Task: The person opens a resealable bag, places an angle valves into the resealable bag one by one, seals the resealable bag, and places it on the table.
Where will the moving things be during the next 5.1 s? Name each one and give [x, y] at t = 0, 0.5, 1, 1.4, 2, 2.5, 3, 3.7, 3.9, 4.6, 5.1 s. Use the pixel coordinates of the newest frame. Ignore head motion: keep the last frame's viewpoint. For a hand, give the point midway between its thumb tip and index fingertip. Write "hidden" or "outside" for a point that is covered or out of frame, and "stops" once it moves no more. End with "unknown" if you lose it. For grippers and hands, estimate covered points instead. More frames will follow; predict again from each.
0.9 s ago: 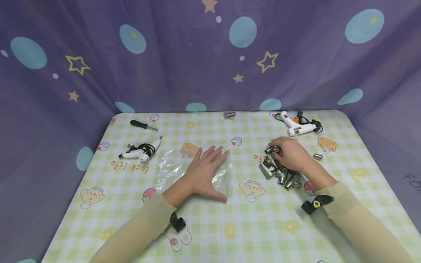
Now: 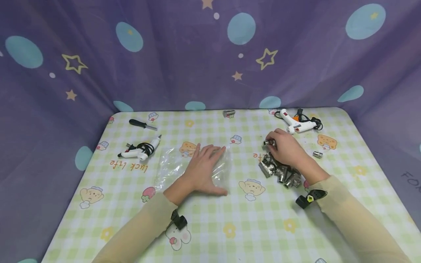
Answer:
metal angle valve: [270, 143] [263, 141] [253, 147] [249, 151] [251, 151] [251, 152] [240, 160] [238, 162] [235, 163] [232, 163] [232, 166]
right hand: [263, 143] [255, 141] [245, 147] [241, 151] [243, 153] [244, 153] [230, 162] [229, 165] [227, 165] [222, 162] [224, 160]

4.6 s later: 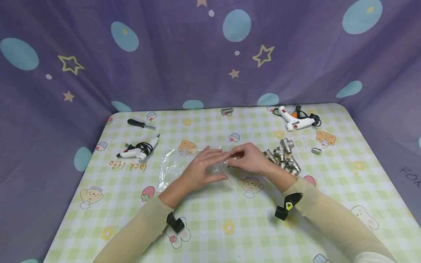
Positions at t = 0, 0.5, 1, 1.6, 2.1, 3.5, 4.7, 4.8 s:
metal angle valve: [230, 161] [229, 164] [223, 166] [214, 170] [211, 181] stops
right hand: [220, 161] [222, 158] [222, 161] [217, 167] [227, 172] [262, 156] stops

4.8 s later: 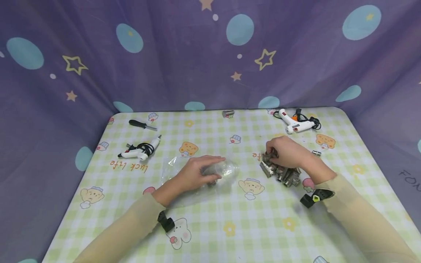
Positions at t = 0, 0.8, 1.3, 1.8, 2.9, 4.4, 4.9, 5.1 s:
metal angle valve: [270, 155] [252, 150] [238, 161] [229, 166] [220, 171] hidden hidden hidden
right hand: [265, 158] [247, 151] [235, 164] [226, 168] [217, 174] [249, 161] [260, 166] [259, 169]

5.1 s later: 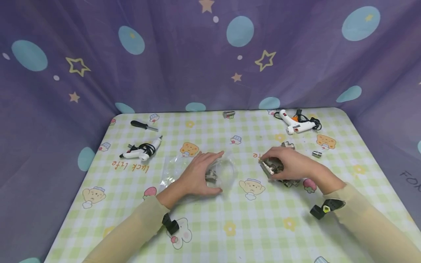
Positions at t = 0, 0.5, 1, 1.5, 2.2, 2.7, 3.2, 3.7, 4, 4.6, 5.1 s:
metal angle valve: [268, 168] [267, 168] [261, 164] [252, 160] [231, 161] [226, 162] [217, 163] [211, 167] [211, 168] hidden hidden
right hand: [260, 169] [259, 170] [253, 164] [244, 160] [224, 162] [222, 167] [216, 167] [211, 168] [212, 168] [222, 163] [238, 158]

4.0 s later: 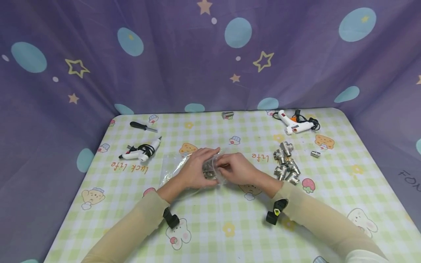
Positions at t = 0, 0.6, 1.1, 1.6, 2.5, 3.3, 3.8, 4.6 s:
metal angle valve: [280, 173] [280, 173] [280, 173] [280, 173] [280, 173] [271, 170] [251, 160] [224, 161]
right hand: [211, 168] [221, 163] [236, 158] [256, 155] [275, 174] [266, 172] [246, 162] [219, 163]

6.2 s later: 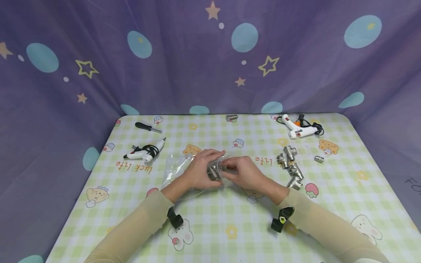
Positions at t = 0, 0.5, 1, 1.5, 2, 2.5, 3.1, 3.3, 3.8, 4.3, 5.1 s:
metal angle valve: [282, 160] [282, 160] [282, 159] [283, 158] [284, 160] [283, 160] [264, 155] [256, 155] [236, 164] [226, 168] [218, 169]
right hand: [215, 169] [228, 164] [254, 153] [271, 158] [278, 162] [275, 162] [259, 155] [251, 157] [231, 166] [221, 169] [219, 171]

